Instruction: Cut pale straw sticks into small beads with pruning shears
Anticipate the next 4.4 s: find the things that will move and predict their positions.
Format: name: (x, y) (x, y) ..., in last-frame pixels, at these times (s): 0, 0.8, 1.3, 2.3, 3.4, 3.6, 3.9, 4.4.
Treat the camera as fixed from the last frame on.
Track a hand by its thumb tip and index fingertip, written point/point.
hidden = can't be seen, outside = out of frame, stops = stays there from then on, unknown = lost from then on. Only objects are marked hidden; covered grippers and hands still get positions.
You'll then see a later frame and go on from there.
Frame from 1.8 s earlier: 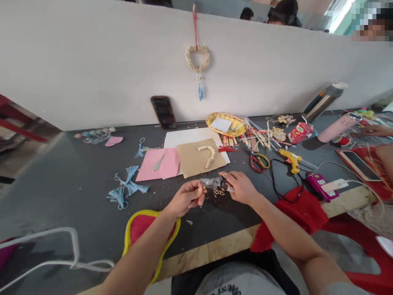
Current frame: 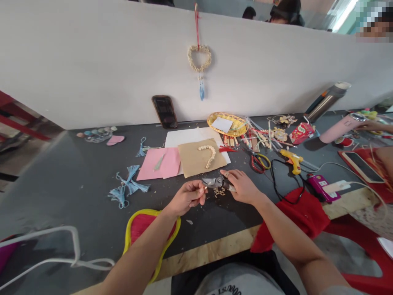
red-handled pruning shears: (222, 182) (222, 184) (223, 179) (222, 181) (222, 184) (229, 174) (243, 160) (242, 164)
pale straw stick: (205, 188) (204, 189) (204, 185) (204, 186) (203, 193) (190, 181) (197, 178) (205, 182)
left hand: (208, 190)/(205, 193) (205, 192)/(204, 195) (207, 186)/(203, 191) (207, 189)/(205, 193) (203, 194)/(204, 200) (191, 187)/(192, 193) (197, 182)/(198, 187) (206, 186)/(208, 185)
right hand: (231, 187)/(221, 171) (229, 187)/(219, 175) (230, 185)/(221, 170) (230, 186)/(221, 172) (228, 187)/(219, 171) (234, 179)/(227, 164) (241, 169)/(246, 157) (239, 172)/(244, 161)

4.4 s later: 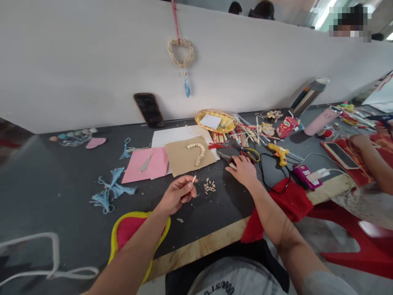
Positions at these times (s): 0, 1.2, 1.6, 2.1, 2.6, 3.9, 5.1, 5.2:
pale straw stick: (193, 179) (210, 172) (210, 175) (210, 175) (209, 177) (210, 176) stops
left hand: (194, 184)/(196, 182) (203, 175)/(208, 173) (206, 176)/(208, 176) (209, 177)/(207, 182) (208, 178)/(206, 184) (208, 177)/(208, 182) (207, 176)/(209, 176) (207, 175)/(208, 176)
right hand: (228, 168)/(233, 157) (214, 170)/(211, 172) (211, 175)/(211, 176) (211, 175)/(211, 179) (211, 173)/(211, 179) (211, 172)/(212, 178) (216, 168)/(222, 174) (219, 166)/(227, 174)

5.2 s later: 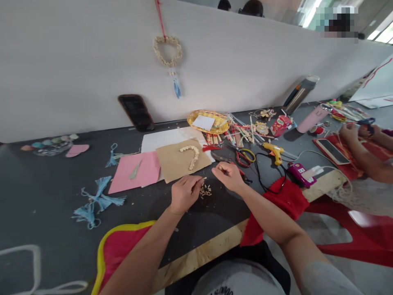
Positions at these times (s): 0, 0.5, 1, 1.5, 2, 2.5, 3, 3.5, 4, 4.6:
red-handled pruning shears: (231, 163) (231, 165) (237, 156) (223, 160) (209, 168) stops
pale straw stick: (204, 178) (205, 180) (204, 179) (193, 172) (186, 171) (187, 172) stops
left hand: (202, 180)/(203, 180) (202, 180)/(203, 181) (201, 180)/(202, 181) (192, 175)/(195, 175) (187, 171)/(191, 171) (190, 174)/(193, 179) (191, 175)/(194, 181) (193, 175)/(195, 184) (194, 174)/(195, 184) (194, 173)/(195, 180)
right hand: (213, 170)/(222, 178) (236, 175)/(234, 167) (232, 166)/(235, 170) (221, 169)/(215, 160) (218, 179)/(211, 174) (219, 179)/(211, 174) (217, 179)/(210, 164) (220, 178)/(211, 163) stops

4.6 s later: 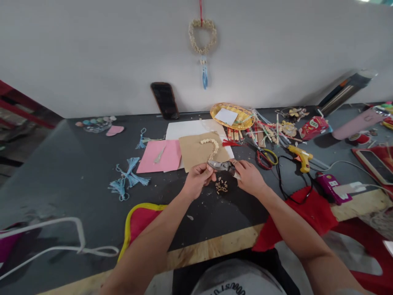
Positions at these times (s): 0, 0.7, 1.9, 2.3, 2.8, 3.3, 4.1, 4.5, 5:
red-handled pruning shears: (228, 166) (231, 163) (232, 165) (243, 159) (248, 165) (248, 165) (248, 165) (248, 165) (242, 159)
pale straw stick: (209, 167) (214, 166) (213, 170) (217, 165) (225, 172) (225, 175) (225, 174) (225, 172) (216, 167)
left hand: (215, 166)/(214, 173) (217, 167)/(214, 172) (213, 172)/(213, 176) (217, 168)/(218, 169) (221, 174)/(222, 175) (222, 175)/(223, 176) (224, 177)/(221, 182) (223, 174)/(222, 177) (215, 169)/(216, 169)
right hand: (238, 175)/(230, 161) (238, 171)/(232, 158) (240, 172)/(232, 158) (241, 162)/(245, 149) (230, 172)/(227, 173) (227, 174)/(227, 177) (227, 171)/(227, 176) (229, 170)/(225, 175) (243, 161)/(240, 159)

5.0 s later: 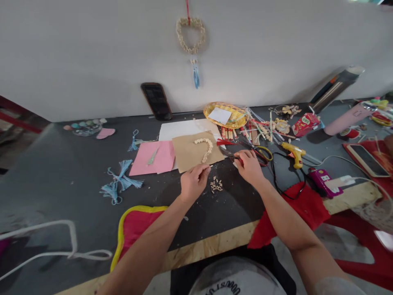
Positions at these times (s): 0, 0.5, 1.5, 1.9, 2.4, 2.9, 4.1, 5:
red-handled pruning shears: (236, 158) (235, 158) (243, 147) (253, 142) (250, 146) (252, 147) (222, 162) (222, 166)
left hand: (209, 169)/(210, 169) (211, 171)/(212, 171) (209, 169)/(210, 170) (209, 170)/(210, 171) (210, 171)/(212, 172) (211, 171)/(213, 171) (206, 166)/(208, 169) (208, 170)/(210, 177)
right hand: (237, 160)/(234, 158) (234, 164)/(237, 162) (251, 150)/(249, 151) (261, 151)/(258, 151) (258, 151)/(256, 148) (252, 155)/(253, 148) (235, 178)/(226, 170) (229, 176)/(223, 161)

